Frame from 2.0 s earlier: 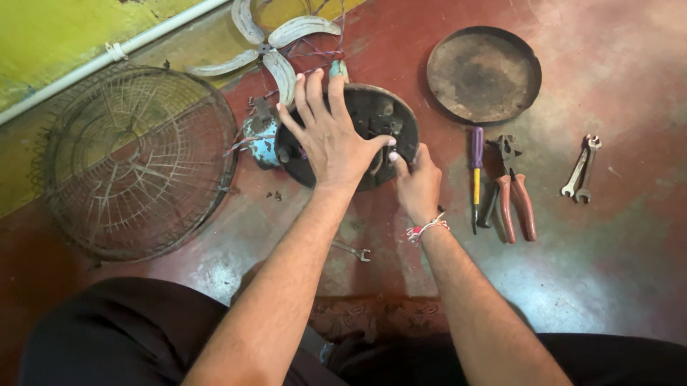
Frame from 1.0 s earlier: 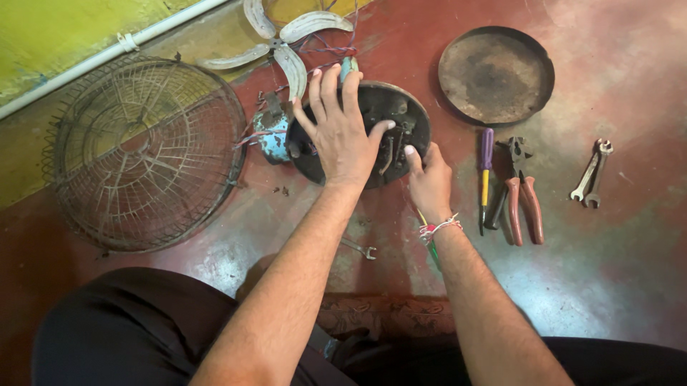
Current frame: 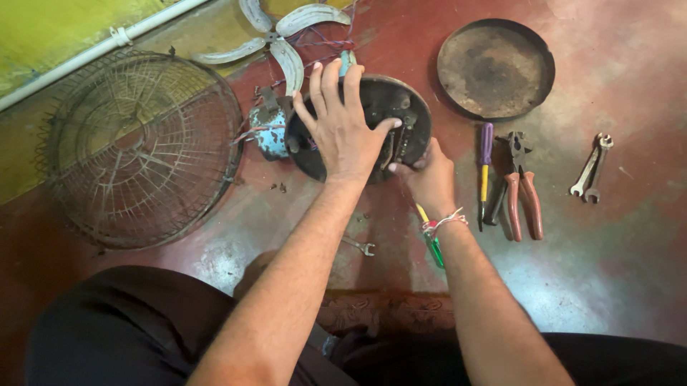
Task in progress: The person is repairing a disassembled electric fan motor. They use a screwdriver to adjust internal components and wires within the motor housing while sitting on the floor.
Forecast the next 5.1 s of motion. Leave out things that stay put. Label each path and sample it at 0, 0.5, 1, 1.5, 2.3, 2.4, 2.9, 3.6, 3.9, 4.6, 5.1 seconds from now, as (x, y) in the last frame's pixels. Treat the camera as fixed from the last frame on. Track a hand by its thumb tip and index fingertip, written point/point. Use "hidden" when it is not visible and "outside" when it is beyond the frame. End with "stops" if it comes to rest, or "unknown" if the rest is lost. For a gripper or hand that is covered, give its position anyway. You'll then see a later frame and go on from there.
left hand: (397, 123)/(357, 67) (397, 124)/(358, 68) (398, 124)/(359, 67) (397, 119)/(380, 64) (395, 124)/(384, 65) (391, 126)/(379, 64) (393, 127)/(376, 66) (393, 127)/(378, 63) stops
right hand: (393, 166)/(408, 141) (394, 164)/(419, 145) (399, 142)/(424, 119) (397, 138)/(440, 130) (402, 140)/(438, 129) (404, 140)/(431, 126) (422, 133)/(433, 122) (421, 125)/(445, 117) (428, 126)/(436, 125) (441, 137)/(461, 115) (406, 128)/(433, 126)

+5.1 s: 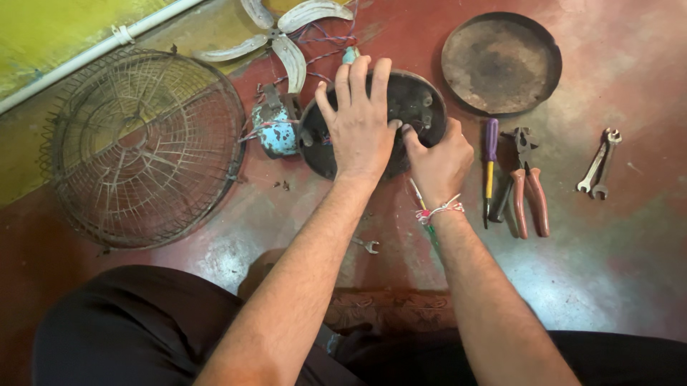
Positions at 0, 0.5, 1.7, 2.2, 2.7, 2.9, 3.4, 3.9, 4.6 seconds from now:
left hand: (395, 123)/(384, 60) (393, 124)/(385, 59) (371, 207)/(370, 199) (364, 195)/(368, 196) (388, 191)/(383, 186) (406, 150)/(400, 144) (414, 124)/(424, 78) (411, 120)/(424, 80) (414, 106)/(425, 80)
right hand: (407, 126)/(434, 123) (406, 129)/(433, 128) (395, 223)/(396, 213) (384, 213)/(379, 206) (409, 186)/(412, 182) (435, 157)/(436, 156) (431, 132)/(437, 129) (429, 127)/(434, 126) (429, 127)/(434, 127)

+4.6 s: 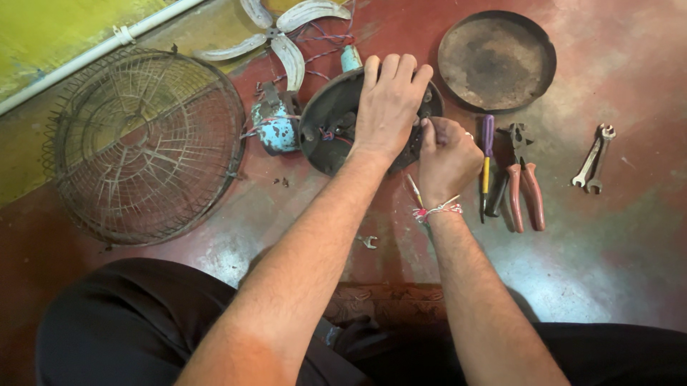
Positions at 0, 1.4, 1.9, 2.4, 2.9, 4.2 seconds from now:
right hand: (427, 121)/(432, 120) (428, 119)/(437, 122) (429, 123)/(432, 119) (428, 120)/(438, 135) (427, 122)/(435, 127) (426, 125)/(432, 123)

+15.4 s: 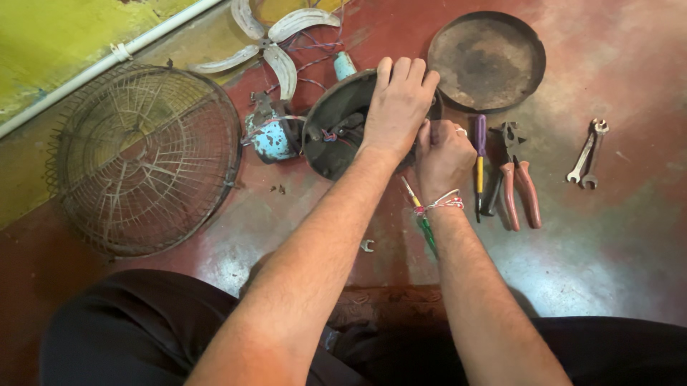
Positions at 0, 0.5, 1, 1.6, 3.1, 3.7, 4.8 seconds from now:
round black fan base housing: (372, 125) (371, 126) (374, 124) (369, 122) (390, 118) stops
left hand: (420, 103)/(426, 82) (419, 100)/(425, 82) (419, 99)/(426, 81) (418, 104)/(422, 76) (354, 171)/(336, 177) (349, 172)/(331, 176) (378, 209)/(382, 167)
right hand: (425, 123)/(432, 133) (424, 125)/(430, 130) (424, 124)/(430, 129) (429, 116)/(438, 137) (395, 179)/(392, 173) (406, 162)/(410, 161) (404, 164)/(404, 165)

